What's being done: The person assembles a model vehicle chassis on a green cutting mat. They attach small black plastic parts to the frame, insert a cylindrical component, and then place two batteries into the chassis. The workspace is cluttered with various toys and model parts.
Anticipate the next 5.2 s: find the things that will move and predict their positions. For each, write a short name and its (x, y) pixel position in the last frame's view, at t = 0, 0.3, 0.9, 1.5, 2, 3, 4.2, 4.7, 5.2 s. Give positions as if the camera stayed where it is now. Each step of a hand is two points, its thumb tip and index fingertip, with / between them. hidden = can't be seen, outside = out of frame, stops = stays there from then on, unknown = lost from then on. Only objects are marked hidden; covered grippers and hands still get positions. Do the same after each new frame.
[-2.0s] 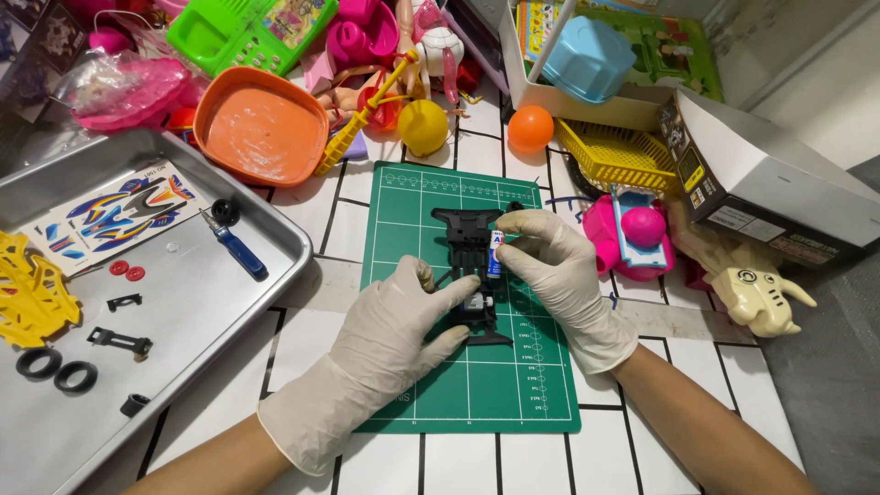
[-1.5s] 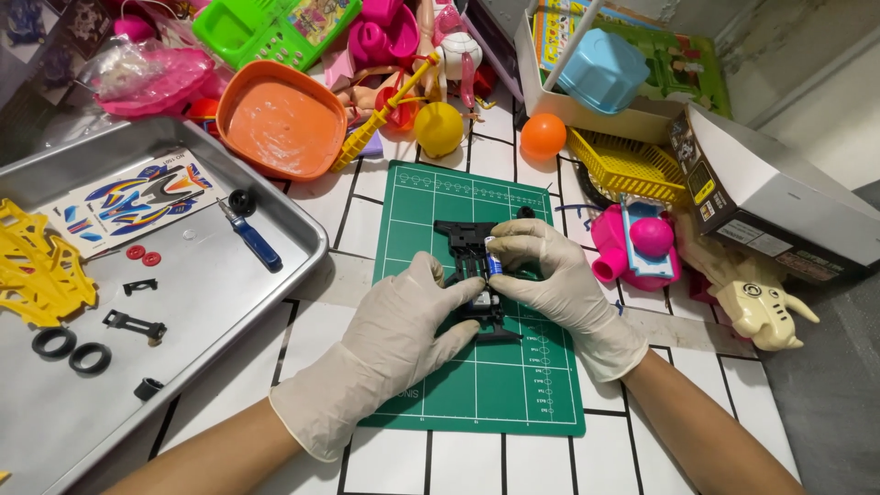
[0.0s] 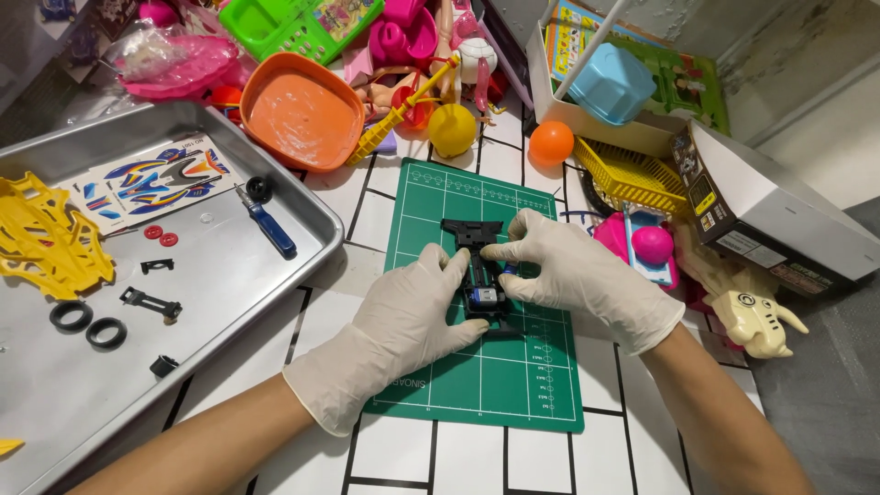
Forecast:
black model car chassis: (478, 275) (480, 274) (489, 277) (490, 277) (489, 277) (487, 279) (494, 267) stops
blue and white AA battery: (506, 268) (506, 271) (524, 261) (530, 267) (501, 272) (496, 267) (499, 257) stops
left hand: (477, 328)/(465, 250) (477, 330)/(467, 250) (486, 337)/(468, 259) (487, 343)/(470, 262) (488, 343)/(470, 260) (485, 341)/(469, 262) (480, 335)/(490, 269) (482, 326)/(492, 273) (480, 324)/(492, 267)
right hand: (503, 279)/(484, 250) (496, 286)/(488, 259) (518, 279)/(503, 249) (523, 284)/(507, 253) (502, 290)/(488, 251) (501, 281)/(492, 258) (510, 275)/(500, 258) (509, 271)/(503, 257) (505, 269)/(503, 257)

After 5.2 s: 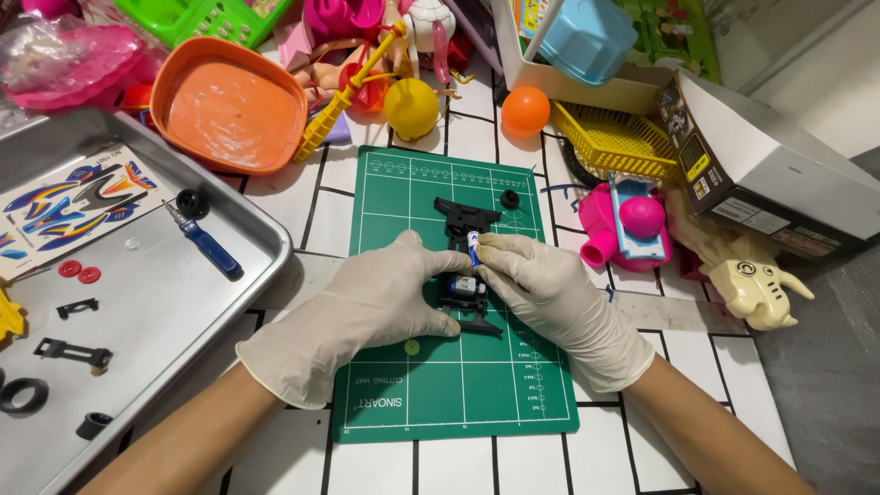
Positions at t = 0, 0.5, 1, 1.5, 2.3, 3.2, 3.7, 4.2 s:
blue and white AA battery: (474, 250) (473, 253) (472, 252) (471, 255) (472, 254) (478, 263) (481, 269) hidden
left hand: (453, 334)/(463, 266) (457, 339)/(453, 249) (461, 336)/(437, 210) (458, 337)/(435, 216) (462, 340)/(441, 225) (458, 338)/(438, 225) (457, 335)/(450, 228) (461, 333)/(448, 241)
right hand: (479, 265)/(476, 252) (477, 265)/(476, 258) (488, 252)/(486, 229) (474, 226)/(458, 219) (488, 218)/(460, 213) (474, 264)/(454, 241) (480, 266)/(464, 259) (519, 281)/(507, 259)

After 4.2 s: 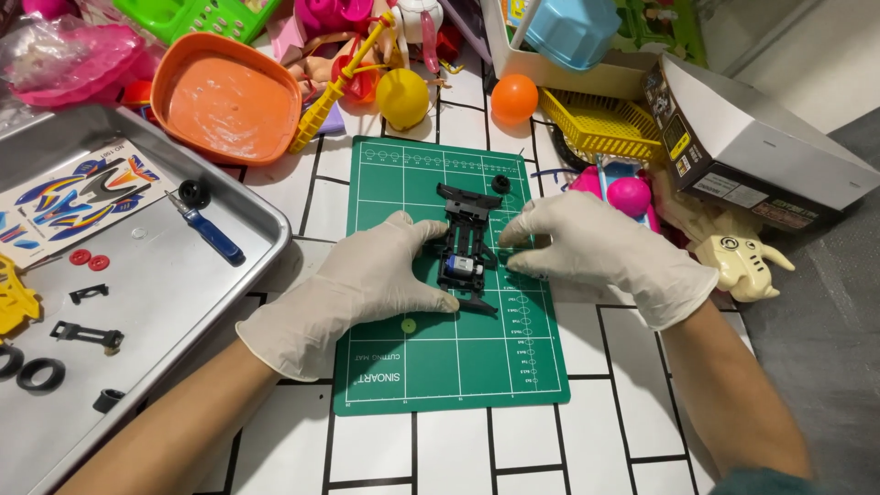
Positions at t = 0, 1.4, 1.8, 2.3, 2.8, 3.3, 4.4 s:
black model car chassis: (463, 247) (466, 251) (464, 252) (467, 250) (486, 263) (487, 263) (479, 262)
left hand: (456, 309)/(443, 224) (453, 199)/(454, 198) (457, 202)/(456, 199) (459, 203)/(458, 202) (465, 222)/(460, 209) (467, 219)/(462, 209) (460, 221)/(460, 206)
right hand: (512, 261)/(500, 241) (478, 219)/(474, 213) (477, 221)/(474, 214) (479, 220)/(476, 208) (486, 227)/(488, 213) stops

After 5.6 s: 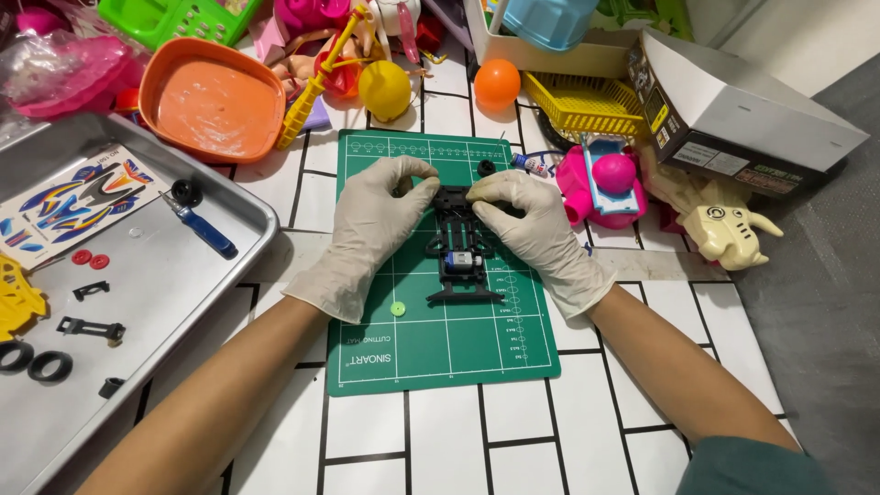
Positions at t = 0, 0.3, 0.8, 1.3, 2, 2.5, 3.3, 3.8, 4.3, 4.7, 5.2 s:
blue and white AA battery: (529, 164) (529, 164) (529, 164) (529, 164) (529, 161) (529, 159) (470, 185) (479, 192) (484, 194) (478, 187) (488, 180)
left hand: (433, 186)/(435, 175) (433, 197)/(440, 186) (435, 197)/(439, 187) (435, 198)/(439, 189) (440, 205)/(440, 194) (405, 189)/(411, 172) (436, 236)/(424, 194) (431, 236)/(427, 195) (427, 227)/(428, 189) (416, 220)/(421, 187) (433, 232)/(423, 191)
right hand: (472, 205)/(469, 198) (458, 214)/(461, 193) (457, 212)/(460, 195) (459, 214)/(456, 195) (503, 175)/(493, 160) (540, 163)/(528, 142) (470, 199)/(464, 163) (476, 187)/(474, 155) (482, 188)/(480, 161) (470, 199)/(474, 159) (487, 181)/(485, 146)

